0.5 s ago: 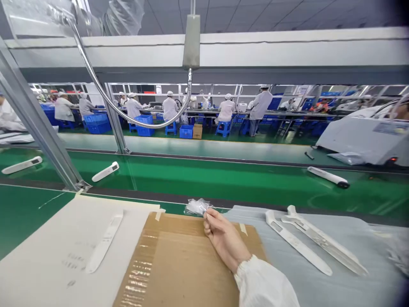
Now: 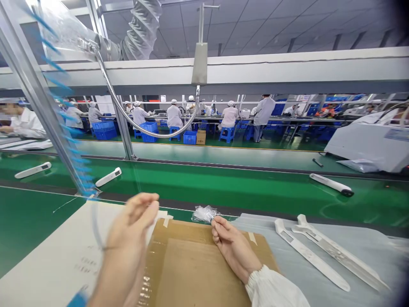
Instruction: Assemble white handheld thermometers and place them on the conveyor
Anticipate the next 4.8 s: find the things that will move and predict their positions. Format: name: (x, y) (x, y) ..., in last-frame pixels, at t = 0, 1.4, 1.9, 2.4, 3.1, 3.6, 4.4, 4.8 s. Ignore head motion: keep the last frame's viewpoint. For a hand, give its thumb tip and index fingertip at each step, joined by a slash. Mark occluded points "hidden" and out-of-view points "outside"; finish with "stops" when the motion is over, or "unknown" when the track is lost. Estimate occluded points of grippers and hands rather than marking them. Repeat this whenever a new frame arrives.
left hand: (165, 206)/(160, 203) (192, 228)/(185, 208) (193, 229)/(196, 221) (184, 224)/(185, 217) (184, 224)/(185, 217) (184, 224)/(185, 217) (184, 223)/(183, 211) (184, 223)/(182, 209)
right hand: (216, 223)/(216, 219) (213, 233)/(216, 219) stops

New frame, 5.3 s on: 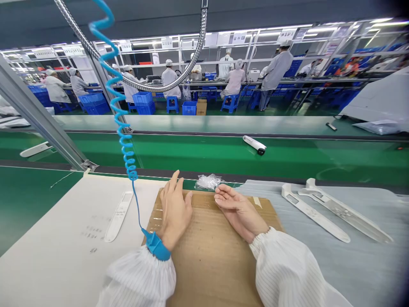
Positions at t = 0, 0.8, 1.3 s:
white handheld thermometer with black tip: (254, 144) (254, 144) (234, 144)
right hand: (217, 199)/(220, 187) (223, 193)/(223, 182) (233, 154)/(233, 151)

